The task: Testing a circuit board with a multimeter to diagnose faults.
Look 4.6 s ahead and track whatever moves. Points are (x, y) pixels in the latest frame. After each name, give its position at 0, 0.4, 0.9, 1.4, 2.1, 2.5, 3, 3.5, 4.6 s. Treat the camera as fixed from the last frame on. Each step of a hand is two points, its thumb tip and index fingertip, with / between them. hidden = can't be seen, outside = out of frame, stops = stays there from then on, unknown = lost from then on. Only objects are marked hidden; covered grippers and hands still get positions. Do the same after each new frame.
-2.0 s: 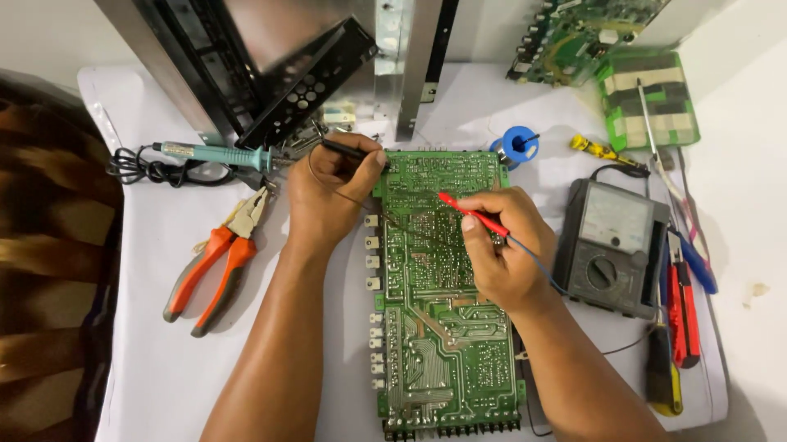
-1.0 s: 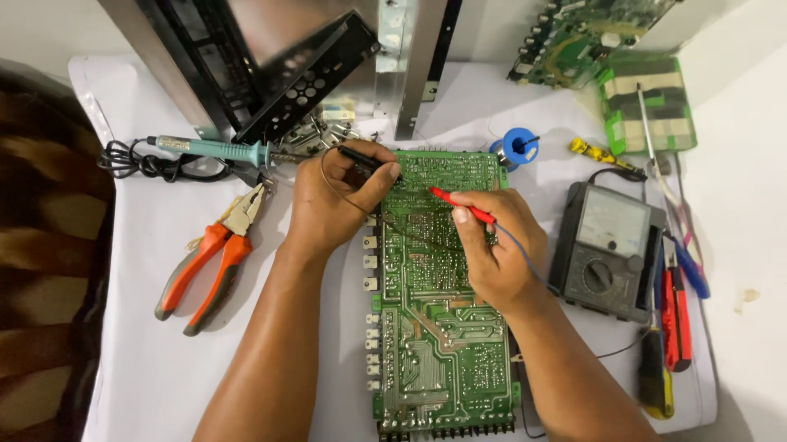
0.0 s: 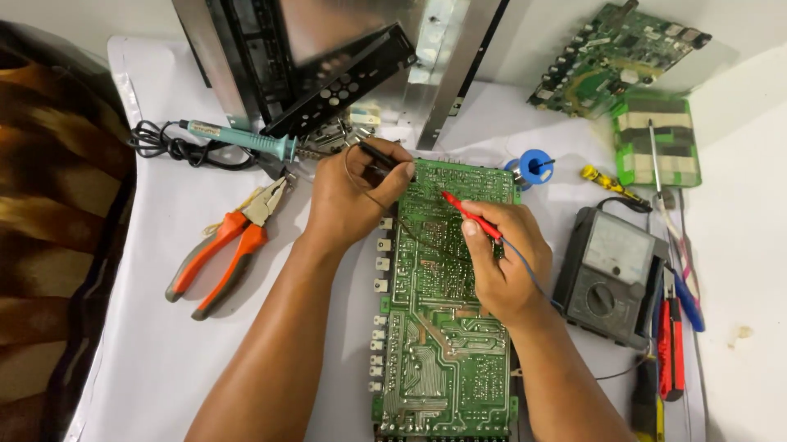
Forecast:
red multimeter probe: (471, 216) (480, 223) (479, 229) (469, 230) stops
right hand: (469, 218)/(464, 205) (472, 221)/(472, 213) (468, 223)/(466, 217) (462, 228)/(458, 220) stops

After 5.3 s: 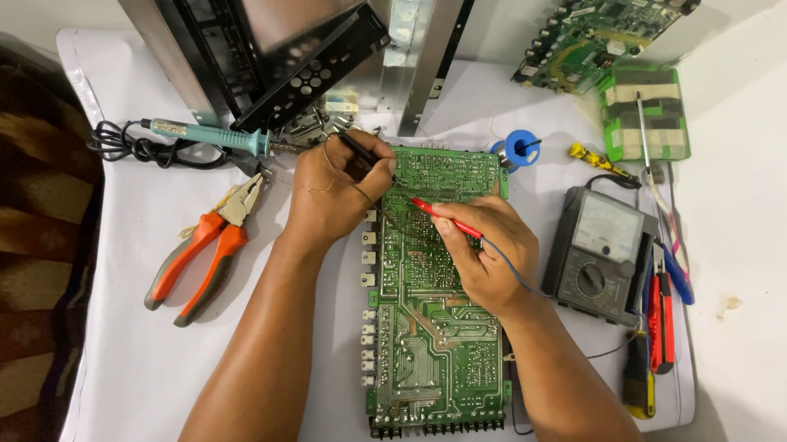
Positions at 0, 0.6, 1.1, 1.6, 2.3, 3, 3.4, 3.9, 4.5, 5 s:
red multimeter probe: (448, 219) (447, 220) (446, 221) (447, 221) (454, 220) (475, 212) (484, 210) (479, 215) (472, 216) (469, 215)
black multimeter probe: (363, 152) (363, 153) (362, 153) (364, 153) (356, 153) (377, 162) (380, 165) stops
left hand: (387, 167)/(389, 159) (388, 165)/(387, 157) (389, 167)/(389, 159) (391, 167)/(391, 159) (390, 162)/(385, 152) (413, 177)/(406, 163) (413, 181)/(407, 167) stops
right hand: (441, 217)/(436, 207) (442, 222)/(435, 212) (441, 221)/(434, 212) (442, 222)/(438, 213) (447, 220)/(443, 210) (469, 207)/(461, 201) (483, 205)/(474, 201) (475, 208)/(466, 204) (467, 210)/(458, 204) (465, 209)/(455, 200)

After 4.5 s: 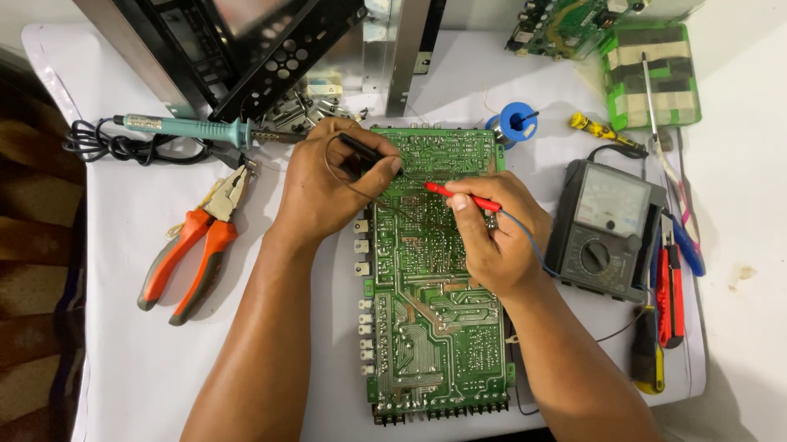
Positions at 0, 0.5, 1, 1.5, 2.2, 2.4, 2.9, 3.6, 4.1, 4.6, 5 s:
black multimeter probe: (366, 151) (367, 151) (367, 151) (364, 147) (359, 147) (361, 146) (361, 145) (375, 166) stops
left hand: (395, 167)/(390, 156) (397, 167)/(391, 154) (396, 165)/(391, 154) (396, 160)/(392, 149) (393, 164)/(387, 148) (395, 159)/(389, 144) (400, 158)/(393, 143) (404, 179)/(401, 172) stops
right hand: (457, 190)/(448, 184) (455, 189)/(445, 181) (456, 190)/(447, 181) (456, 189)/(445, 180) (461, 190)/(450, 181) (458, 190)/(450, 181) (467, 185)/(468, 177) (464, 192)/(460, 190) (459, 197)/(449, 196) stops

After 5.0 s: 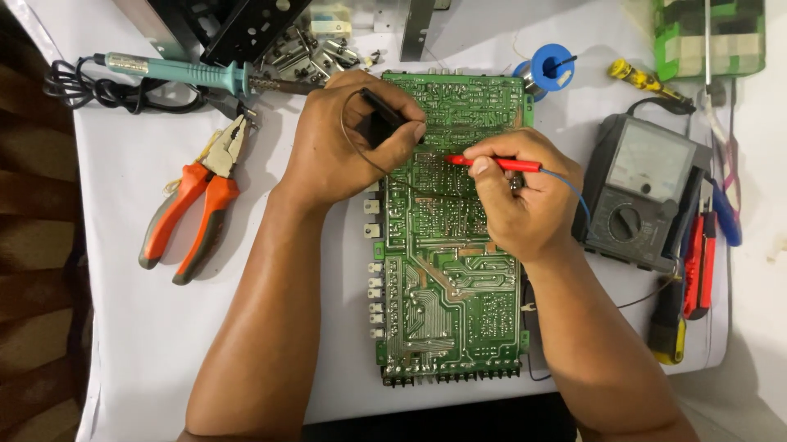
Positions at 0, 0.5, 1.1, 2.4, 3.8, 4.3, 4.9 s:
red multimeter probe: (494, 163) (489, 164) (488, 164) (490, 161) (478, 162) (471, 164) (477, 163)
black multimeter probe: (389, 113) (386, 112) (381, 110) (381, 107) (373, 101) stops
left hand: (419, 127)/(415, 118) (413, 128)/(414, 122) (409, 128)/(412, 123) (410, 125)/(411, 117) (400, 121)/(404, 113) stops
right hand: (480, 153)/(470, 155) (476, 156)/(466, 154) (478, 153)/(466, 154) (477, 154)/(466, 152) (465, 158)/(454, 153) (458, 159)/(447, 155) (465, 157)/(455, 152)

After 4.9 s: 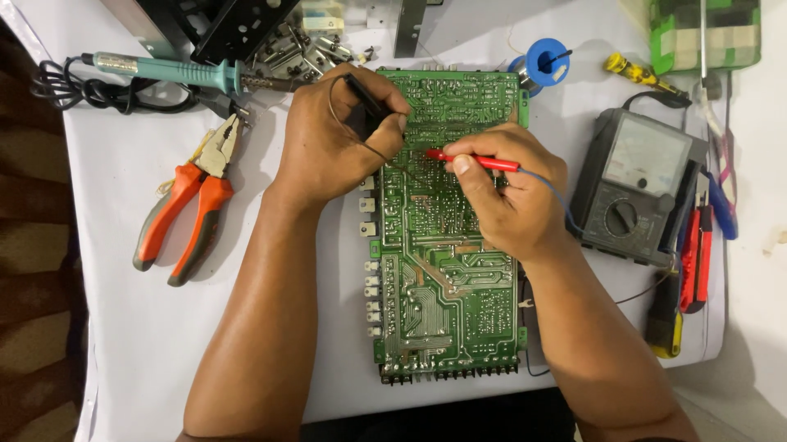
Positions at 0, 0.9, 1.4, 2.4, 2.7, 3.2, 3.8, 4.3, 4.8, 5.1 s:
black multimeter probe: (369, 101) (373, 105) (374, 107) (377, 110) (377, 109) (375, 109) (371, 113) (375, 117) (380, 111) (381, 112)
left hand: (395, 120)/(399, 111) (400, 128)/(404, 122) (400, 128)/(406, 125) (402, 129)/(408, 127) (402, 128)/(407, 129) (401, 130)/(408, 128) (400, 131)/(406, 127) (402, 132)/(407, 125) (410, 126)/(409, 124) (410, 131)/(412, 125)

